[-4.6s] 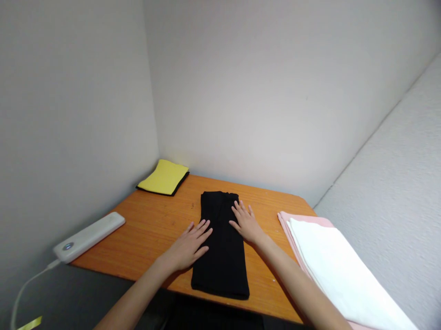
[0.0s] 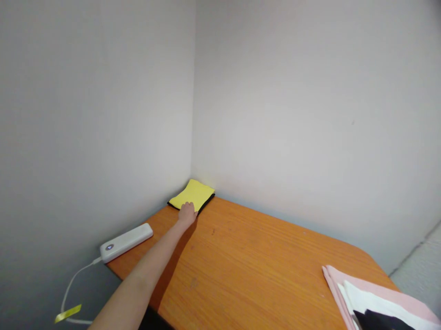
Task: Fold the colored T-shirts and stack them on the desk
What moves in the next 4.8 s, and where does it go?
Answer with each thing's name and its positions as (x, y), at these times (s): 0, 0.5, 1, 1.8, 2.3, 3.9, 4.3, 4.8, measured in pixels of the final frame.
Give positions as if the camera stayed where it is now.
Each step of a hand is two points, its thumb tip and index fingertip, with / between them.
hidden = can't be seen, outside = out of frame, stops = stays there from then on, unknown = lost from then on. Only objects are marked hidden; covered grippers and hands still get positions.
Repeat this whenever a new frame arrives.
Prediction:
yellow T-shirt: (192, 194) (186, 190) (224, 296) (222, 310) (236, 329) outside (250, 304) (247, 284)
left hand: (197, 212)/(195, 210) (197, 186)/(199, 188) (222, 280)/(226, 281) (226, 238)/(223, 245) (246, 269)/(240, 266) (184, 203)/(186, 196) (214, 204)/(214, 201) (213, 209)/(211, 204)

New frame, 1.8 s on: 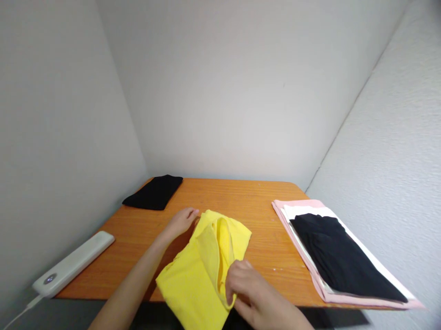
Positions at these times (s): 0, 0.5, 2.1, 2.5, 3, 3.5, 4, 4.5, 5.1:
yellow T-shirt: (205, 268) (215, 275) (251, 298) (228, 251) (224, 241) (224, 233) (223, 229) (222, 234) (222, 251)
left hand: (198, 212)/(197, 219) (220, 228)/(215, 228) (133, 193)/(135, 184) (180, 186)/(179, 182) (180, 191)/(178, 187) (204, 196)/(201, 189) (204, 194)/(202, 186) (207, 193)/(205, 185) (204, 212)/(200, 204)
right hand: (234, 297)/(230, 304) (250, 252)/(250, 267) (372, 188)/(357, 181) (248, 186)/(249, 183) (234, 200)/(236, 192) unknown

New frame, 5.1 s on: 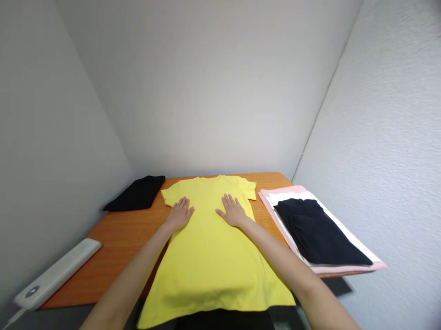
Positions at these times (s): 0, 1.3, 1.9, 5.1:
left hand: (193, 208)/(189, 201) (172, 242)/(171, 233) (169, 230)/(165, 235) unknown
right hand: (217, 210)/(223, 198) (261, 255)/(260, 247) (278, 268)/(286, 278) (193, 174)/(195, 167)

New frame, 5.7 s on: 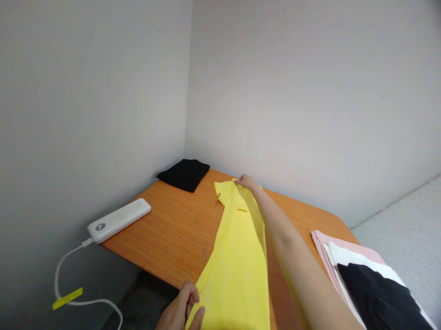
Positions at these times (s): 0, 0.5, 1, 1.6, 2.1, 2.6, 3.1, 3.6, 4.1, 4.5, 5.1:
yellow T-shirt: (238, 257) (237, 261) (239, 262) (244, 265) (242, 272) (239, 268) (236, 260) (234, 260) (238, 255) (242, 250) (238, 233)
right hand: (236, 181)/(240, 181) (231, 177)/(230, 180) (256, 252)/(257, 254) outside outside (277, 279)/(277, 271) (257, 242)/(263, 230) (263, 216)/(268, 209) (256, 201)/(258, 194) (234, 200)/(242, 189) (229, 201)/(236, 188)

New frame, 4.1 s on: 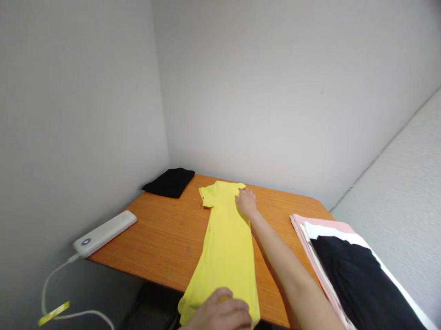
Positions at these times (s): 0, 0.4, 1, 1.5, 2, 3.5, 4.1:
yellow T-shirt: (226, 249) (226, 242) (225, 229) (225, 229) (226, 229) (227, 232) (227, 245)
right hand: (237, 197)/(239, 190) (218, 199)/(225, 188) (213, 200)/(219, 188) (212, 201)/(219, 188) (215, 201)/(219, 190) (220, 180)/(221, 181) (228, 200)/(228, 196)

